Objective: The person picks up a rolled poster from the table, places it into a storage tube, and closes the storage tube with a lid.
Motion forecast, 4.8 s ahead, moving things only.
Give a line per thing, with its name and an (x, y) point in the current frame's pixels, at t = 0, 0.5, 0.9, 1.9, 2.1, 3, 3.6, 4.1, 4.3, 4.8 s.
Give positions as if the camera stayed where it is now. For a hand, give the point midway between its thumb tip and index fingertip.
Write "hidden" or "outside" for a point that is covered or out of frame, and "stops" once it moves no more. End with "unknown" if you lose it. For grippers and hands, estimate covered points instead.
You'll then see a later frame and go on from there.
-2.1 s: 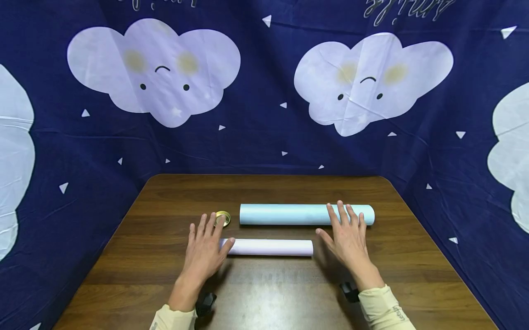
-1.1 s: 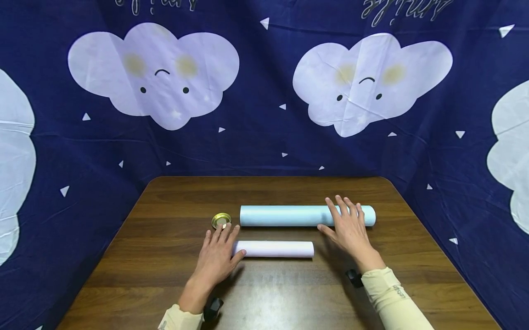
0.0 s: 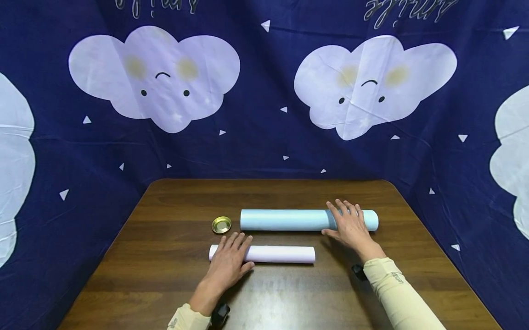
rolled white poster: (262, 254) (262, 254) (262, 255) (262, 254) (262, 254) (262, 253) (260, 251) (258, 249) (257, 248) (253, 248)
left hand: (252, 251) (251, 252) (250, 253) (248, 254) (247, 255) (247, 253) (245, 251) (243, 249) (241, 248) (238, 248)

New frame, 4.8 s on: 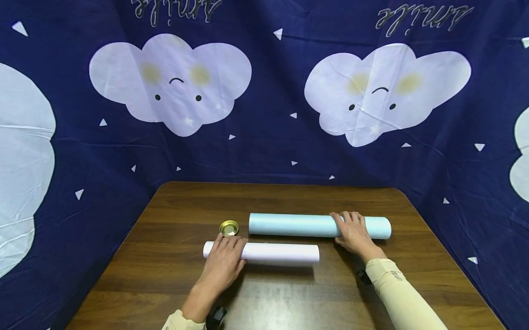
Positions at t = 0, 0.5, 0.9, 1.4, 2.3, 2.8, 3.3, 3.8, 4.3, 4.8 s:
rolled white poster: (261, 252) (259, 251) (253, 249) (245, 245) (228, 240) (217, 237) (209, 234) (211, 230) (215, 227) (225, 225)
light blue storage tube: (319, 225) (323, 223) (329, 221) (337, 221) (351, 220) (359, 222) (362, 223) (362, 225) (360, 226) (356, 225)
left hand: (245, 252) (242, 251) (237, 249) (230, 246) (212, 242) (203, 240) (195, 236) (196, 233) (201, 230) (210, 227)
right hand: (334, 227) (339, 225) (345, 224) (354, 223) (368, 222) (377, 224) (381, 226) (381, 227) (379, 228) (375, 227)

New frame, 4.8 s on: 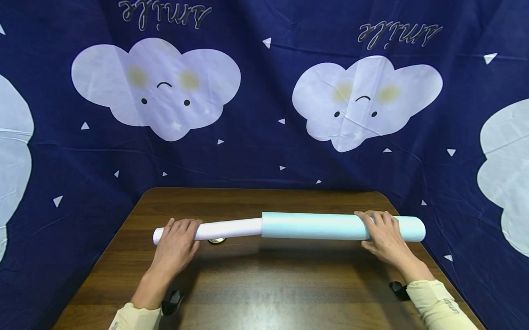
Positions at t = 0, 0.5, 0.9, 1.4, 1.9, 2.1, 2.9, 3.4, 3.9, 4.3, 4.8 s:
rolled white poster: (214, 230) (221, 228) stops
light blue storage tube: (342, 226) (334, 226) (330, 226) (326, 225) stops
left hand: (199, 233) (211, 230) (218, 228) (228, 228) (234, 228) (237, 229) (241, 229) (242, 229) (242, 231) (231, 231) (213, 228)
right hand: (360, 228) (354, 226) (349, 225) (345, 225) stops

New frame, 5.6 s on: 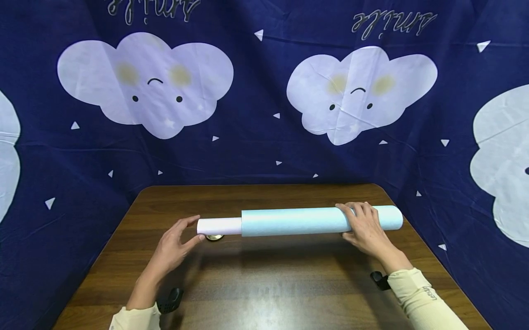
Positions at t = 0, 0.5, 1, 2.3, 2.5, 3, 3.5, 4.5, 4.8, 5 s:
rolled white poster: (220, 226) (218, 228) (218, 229) (227, 227) (229, 227) (235, 228) hidden hidden hidden hidden
left hand: (201, 228) (199, 229) (200, 231) (217, 228) (223, 228) (232, 228) (238, 229) (241, 229) (235, 227) (229, 225)

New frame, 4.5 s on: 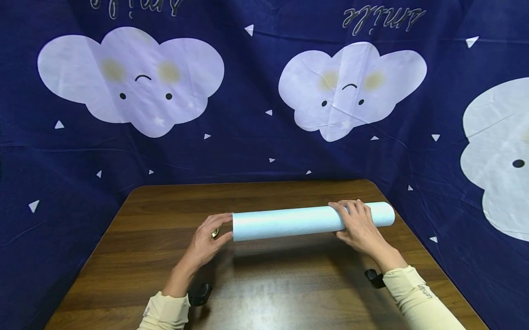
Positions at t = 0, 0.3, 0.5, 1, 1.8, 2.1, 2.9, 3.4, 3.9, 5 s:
round gold metal lid: (214, 232) (214, 232) (214, 232) (214, 232) (214, 232) (211, 228) (212, 228) (211, 230) (206, 232) (202, 227)
left hand: (234, 228) (228, 226) (221, 224) (217, 225) (212, 227) (213, 228) (211, 229) (212, 230) (209, 230) (210, 221)

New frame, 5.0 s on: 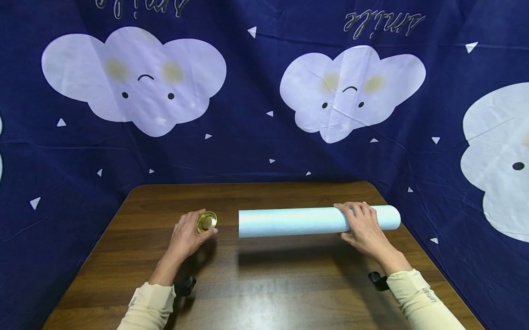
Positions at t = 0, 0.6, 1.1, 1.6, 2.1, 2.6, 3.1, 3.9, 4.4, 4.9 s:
round gold metal lid: (207, 222) (211, 222) (217, 223) (226, 225) (232, 224) (234, 226) (236, 227) (239, 228) stops
left hand: (210, 221) (215, 220) (222, 223) (230, 225) (235, 225) (238, 226) (239, 227) (244, 229) stops

